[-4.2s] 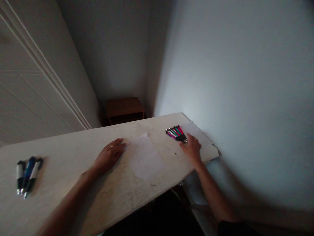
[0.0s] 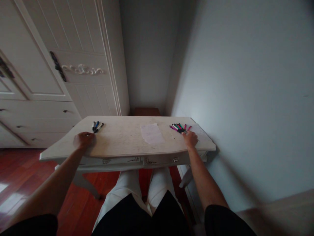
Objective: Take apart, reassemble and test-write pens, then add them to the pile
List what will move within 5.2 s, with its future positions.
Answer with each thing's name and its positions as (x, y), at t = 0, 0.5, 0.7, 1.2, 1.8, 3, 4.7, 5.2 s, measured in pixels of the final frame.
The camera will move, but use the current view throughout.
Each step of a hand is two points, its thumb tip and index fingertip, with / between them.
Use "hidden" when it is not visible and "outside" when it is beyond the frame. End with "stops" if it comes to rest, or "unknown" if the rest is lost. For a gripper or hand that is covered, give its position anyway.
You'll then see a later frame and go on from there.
white and black pen: hidden (99, 128) (99, 128) (99, 128) (99, 128) (99, 128) (100, 130) (119, 136)
right hand: (184, 133)/(187, 132) (184, 134)/(185, 132) (184, 133)/(186, 132) (184, 133)/(185, 133) (185, 134)/(185, 133) (179, 133)/(178, 132) (190, 131)/(188, 130) (183, 133)/(183, 133)

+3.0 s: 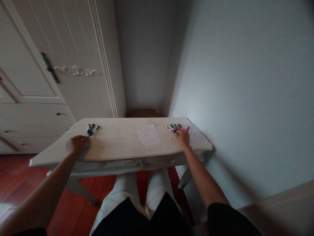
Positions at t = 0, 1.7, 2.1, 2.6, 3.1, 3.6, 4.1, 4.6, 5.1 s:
white and black pen: (94, 130) (95, 132) (115, 138) (127, 152) (141, 170) (143, 183) (142, 187) (138, 189) (139, 190)
left hand: (88, 137)/(86, 139) (83, 135)/(82, 136) (104, 135)/(105, 135) (122, 146)/(124, 148) (138, 160)/(143, 164) (142, 174)/(138, 179) (139, 180)/(142, 180) (135, 182)/(138, 183) (137, 185)/(137, 189)
right hand: (176, 134)/(176, 133) (187, 132)/(184, 131) (180, 133)/(180, 133) (132, 161)/(129, 165) unknown

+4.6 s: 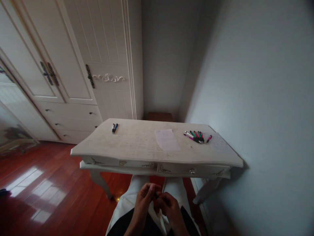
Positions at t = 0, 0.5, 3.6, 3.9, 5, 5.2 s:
white and black pen: (156, 195) (157, 196) hidden (156, 176) (156, 143) (157, 141)

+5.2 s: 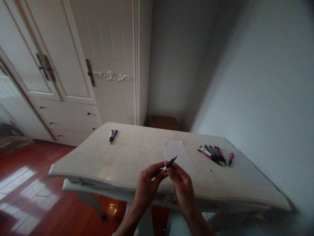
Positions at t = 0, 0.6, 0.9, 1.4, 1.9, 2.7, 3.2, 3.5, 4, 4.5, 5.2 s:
white and black pen: (170, 164) (168, 146) (168, 139) (170, 140) (169, 141) (168, 143) stops
left hand: (166, 172)/(167, 165) (164, 148)/(165, 146) (166, 141)/(167, 136) (168, 141)/(168, 141) (167, 142)/(168, 142) (167, 144)/(168, 143) stops
right hand: (168, 169)/(165, 163) (178, 142)/(173, 144) (175, 138)/(173, 139) (175, 141)/(174, 137) (177, 138)/(177, 145) (176, 145)/(175, 145) (177, 145)/(177, 147) (177, 146)/(177, 147) (178, 143)/(176, 144) (188, 138)/(187, 138) (191, 139)/(188, 139)

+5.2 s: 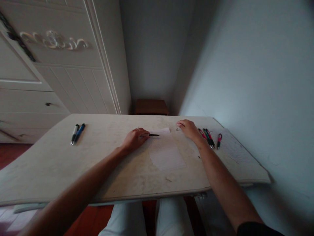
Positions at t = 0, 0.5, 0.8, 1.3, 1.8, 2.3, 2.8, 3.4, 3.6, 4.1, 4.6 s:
white and black pen: (150, 135) (151, 135) (152, 134) (152, 134) (147, 133) (144, 131) (146, 132) (149, 134) (149, 134) (150, 134) (151, 136)
black pen grip section: hidden hidden hidden hidden (166, 129) (163, 132) (164, 132) (175, 125) (168, 128) (164, 132) (161, 136)
left hand: (148, 136)/(150, 135) (150, 136)/(152, 134) (149, 136)/(152, 135) (149, 136)/(152, 135) (145, 134)/(148, 133) (141, 130)/(145, 131) (144, 132)/(146, 133) (148, 136)/(150, 135) (148, 137)/(150, 135) (148, 136)/(150, 135) (150, 139)/(153, 138)
right hand: (178, 124)/(175, 125) (159, 137)/(158, 136) (163, 132)/(163, 134) (160, 134)/(160, 134) (165, 131)/(164, 129) (162, 134)/(160, 132) (162, 133)/(161, 133) (173, 125)/(172, 125) (168, 130)/(167, 128) (163, 134)/(163, 132) (155, 139)/(153, 138)

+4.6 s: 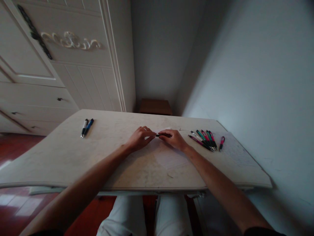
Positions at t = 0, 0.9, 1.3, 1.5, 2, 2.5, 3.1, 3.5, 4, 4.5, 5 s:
white and black pen: (156, 134) (155, 133) (156, 133) (157, 130) (156, 131) (156, 132) (156, 130) (150, 129) (150, 130) (149, 132) (151, 133)
black pen grip section: (164, 134) (167, 132) (166, 132) (168, 130) (167, 131) (167, 131) (168, 130) (170, 130) (172, 130) (169, 131) (167, 132)
thin pen refill: hidden hidden hidden hidden hidden hidden hidden (163, 132) (162, 132) (160, 133) (157, 135)
left hand: (154, 137)/(157, 136) (155, 138)/(156, 130) (152, 131)/(152, 134) (155, 134)/(153, 127) (154, 133)/(150, 130) (153, 131)/(149, 131) (150, 127)/(147, 134) (150, 130)/(149, 128) (149, 129)/(149, 129) (147, 133)/(147, 133) (151, 136)/(153, 136)
right hand: (159, 137)/(157, 136) (163, 134)/(161, 134) (163, 134)/(161, 134) (164, 131)/(163, 132) (164, 132)/(163, 132) (164, 132)/(163, 133) (166, 131)/(164, 131) (170, 130)/(168, 129) (170, 131)/(168, 130) (167, 133)/(166, 131) (164, 135)/(163, 133)

